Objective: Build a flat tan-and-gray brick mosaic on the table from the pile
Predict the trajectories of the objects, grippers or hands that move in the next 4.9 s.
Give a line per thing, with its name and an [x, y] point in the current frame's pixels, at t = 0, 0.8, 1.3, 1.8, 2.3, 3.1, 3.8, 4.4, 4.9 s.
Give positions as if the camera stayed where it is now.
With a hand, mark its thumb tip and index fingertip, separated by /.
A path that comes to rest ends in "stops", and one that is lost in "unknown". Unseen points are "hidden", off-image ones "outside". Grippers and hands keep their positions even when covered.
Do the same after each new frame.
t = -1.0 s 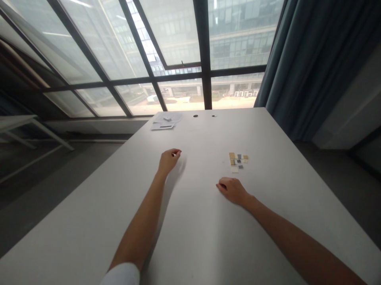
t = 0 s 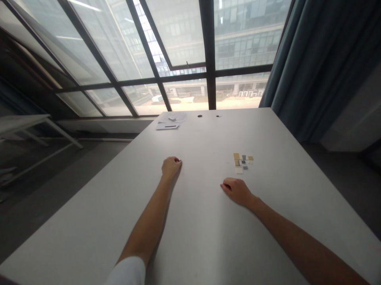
small dark gray brick: [180, 161] [220, 172] [223, 178] stops
left hand: [181, 162]/[179, 162] [217, 173]/[218, 171] [221, 180]/[224, 178] stops
right hand: [223, 185]/[228, 191] [227, 177]/[225, 175] [227, 179]/[224, 180] stops

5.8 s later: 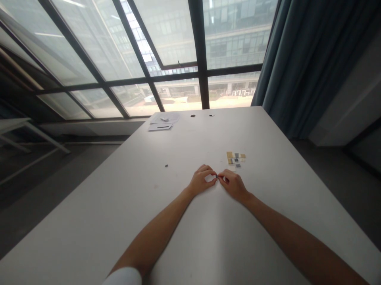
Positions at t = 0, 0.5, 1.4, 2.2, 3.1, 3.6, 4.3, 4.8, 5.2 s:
small dark gray brick: [217, 176] [217, 176] [217, 175] [248, 149] [249, 164] [248, 163] stops
left hand: [216, 178]/[217, 176] [216, 178]/[217, 176] [216, 178]/[217, 175] [210, 170]/[213, 168] stops
right hand: [220, 178]/[219, 179] [221, 178]/[219, 179] [221, 177]/[219, 179] [249, 150]/[249, 150] [252, 164]/[252, 165] [250, 164]/[250, 165] [248, 164]/[246, 165] stops

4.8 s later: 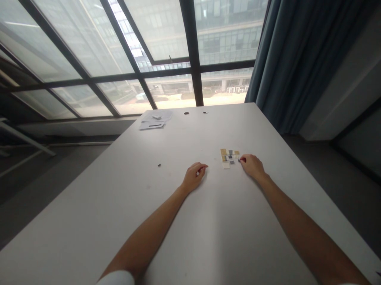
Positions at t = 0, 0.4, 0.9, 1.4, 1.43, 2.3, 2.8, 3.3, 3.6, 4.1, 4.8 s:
right hand: [242, 160]/[241, 162] [243, 160]/[241, 161] [243, 160]/[241, 161] [243, 160]/[241, 161] [243, 160]/[241, 161] [240, 161]/[241, 163] [240, 161]/[240, 163] [240, 161]/[240, 162] [240, 161]/[240, 162] [240, 161]/[240, 163] [213, 178]/[216, 183]

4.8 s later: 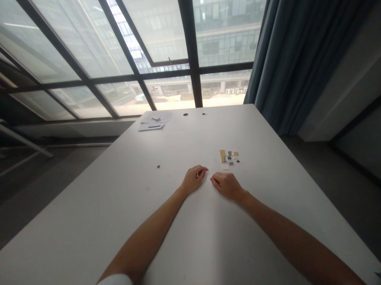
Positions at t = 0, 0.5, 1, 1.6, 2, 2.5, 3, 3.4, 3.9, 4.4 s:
small dark gray brick: [158, 166] [158, 166] [158, 166] [158, 166] [158, 166] [159, 167] [170, 162] [208, 172] stops
left hand: [205, 171]/[208, 172] [205, 173]/[209, 174] [206, 175]/[210, 175] [165, 157]/[166, 157] [157, 166]/[156, 165] [159, 170]/[159, 168] [170, 164]/[170, 163] [207, 174]/[208, 174] [209, 176]/[210, 175] [210, 176]/[212, 172]
right hand: [212, 179]/[215, 184] [209, 186]/[212, 190] [209, 186]/[212, 190] [210, 186]/[213, 191] [210, 186]/[213, 191] [210, 186]/[214, 191] [210, 185]/[213, 190] [214, 176]/[212, 176] stops

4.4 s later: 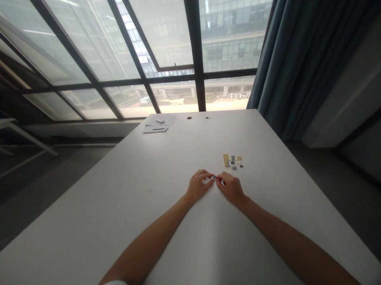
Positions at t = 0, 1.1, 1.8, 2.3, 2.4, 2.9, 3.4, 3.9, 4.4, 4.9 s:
small dark gray brick: [214, 177] [215, 177] [215, 177] [215, 177] [215, 177] [216, 176] [215, 178] [215, 178] [246, 160] [243, 167]
right hand: [218, 180]/[217, 181] [218, 179]/[217, 181] [218, 179]/[217, 181] [218, 179]/[217, 181] [219, 179]/[217, 181] [219, 179]/[217, 181] [218, 180]/[216, 181] [219, 179]/[217, 181] [249, 162]/[248, 162] [243, 169]/[243, 171]

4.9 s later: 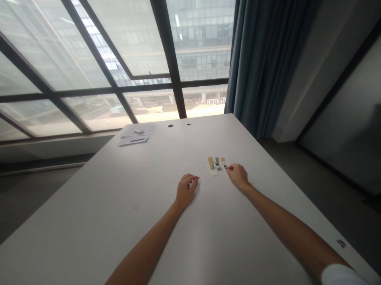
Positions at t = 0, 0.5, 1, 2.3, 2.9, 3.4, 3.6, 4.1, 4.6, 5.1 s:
left hand: [197, 179]/[199, 180] [193, 178]/[198, 183] [193, 177]/[198, 183] [194, 177]/[199, 183] [195, 180]/[195, 171] [195, 184]/[193, 175] unknown
right hand: [228, 169]/[228, 171] [227, 169]/[227, 170] [228, 169]/[228, 170] [228, 169]/[228, 171] [238, 163]/[234, 157] [235, 166]/[235, 162] stops

